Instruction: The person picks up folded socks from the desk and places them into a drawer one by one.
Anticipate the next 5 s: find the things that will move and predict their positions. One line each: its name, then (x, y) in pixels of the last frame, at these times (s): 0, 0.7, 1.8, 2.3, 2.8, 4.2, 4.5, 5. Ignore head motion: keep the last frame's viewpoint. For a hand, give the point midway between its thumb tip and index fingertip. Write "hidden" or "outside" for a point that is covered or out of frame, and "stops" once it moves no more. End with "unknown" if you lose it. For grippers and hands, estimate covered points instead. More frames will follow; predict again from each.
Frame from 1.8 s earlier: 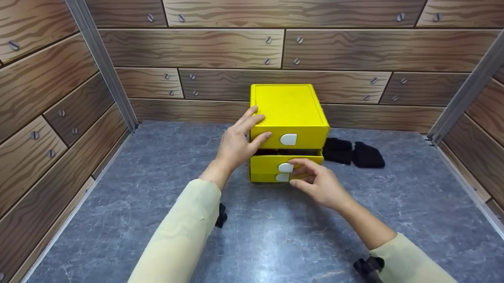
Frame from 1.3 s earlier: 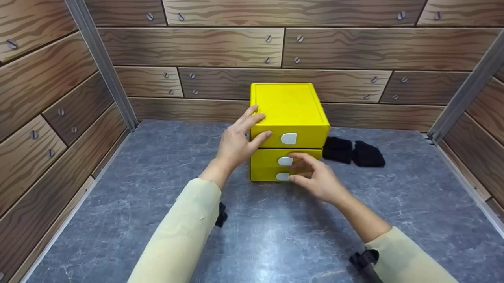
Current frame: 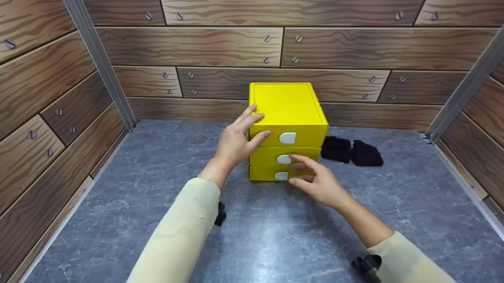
yellow drawer with white handle: (281, 174) (281, 174) (281, 174) (282, 181) (283, 188) (285, 200) stops
right hand: (295, 171) (295, 182) (291, 184) (292, 193) (293, 206) (296, 227) (298, 227) (311, 221)

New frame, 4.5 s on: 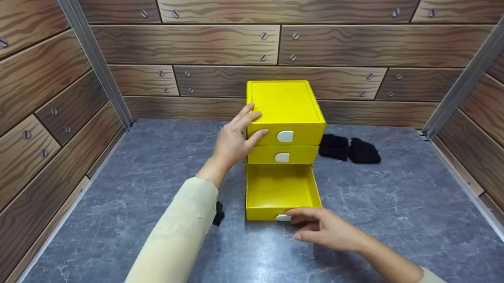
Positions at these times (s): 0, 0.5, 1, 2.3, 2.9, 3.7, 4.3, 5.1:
folded black sock: (364, 152) (364, 152) (364, 152) (364, 152) (362, 150) (365, 156) (373, 159) (350, 167)
right hand: (296, 225) (309, 219) (356, 163) unknown

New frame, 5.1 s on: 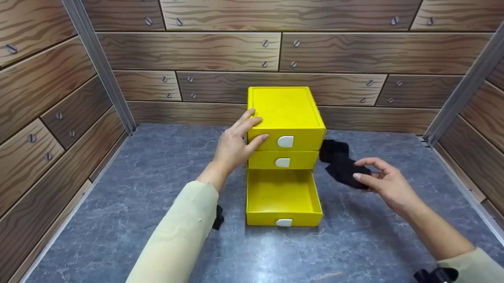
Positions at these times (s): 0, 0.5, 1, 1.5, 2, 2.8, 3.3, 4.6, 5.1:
folded black sock: (348, 172) (315, 183) (284, 189) (271, 196) (267, 200) stops
right hand: (356, 173) (327, 184) (294, 188) (281, 194) (277, 199) (275, 203) (276, 201) (303, 187) (359, 151)

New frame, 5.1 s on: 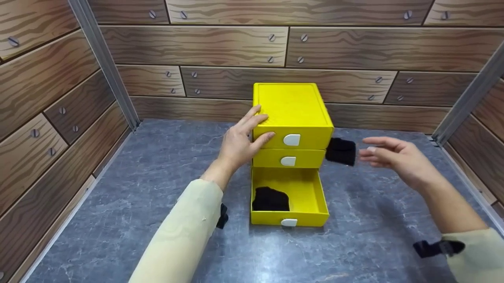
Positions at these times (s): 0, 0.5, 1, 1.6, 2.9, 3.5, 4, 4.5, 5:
folded black sock: (341, 151) (341, 151) (341, 151) (341, 151) (342, 156) (345, 162) (349, 169) (343, 181) (316, 194)
right hand: (367, 150) (369, 146) (357, 150) (351, 151) (348, 160) (351, 163) (356, 170) (351, 179) (327, 190)

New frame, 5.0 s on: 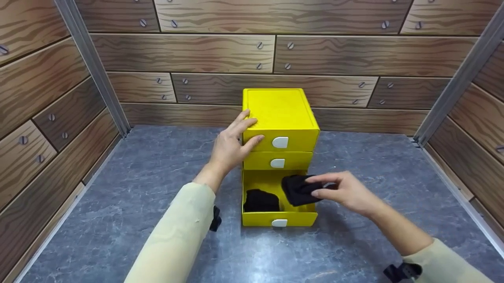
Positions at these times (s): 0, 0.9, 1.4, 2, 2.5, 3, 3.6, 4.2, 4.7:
yellow drawer with white handle: (279, 203) (279, 203) (279, 203) (279, 203) (279, 203) (277, 198) (276, 192) (275, 183) (275, 179)
folded black sock: (302, 189) (291, 197) (289, 198) (295, 192) (295, 192) (295, 192) (295, 192) hidden hidden
right hand: (315, 190) (303, 199) (302, 202) (307, 208) (291, 226) (287, 216) (286, 204) (285, 192) (284, 188)

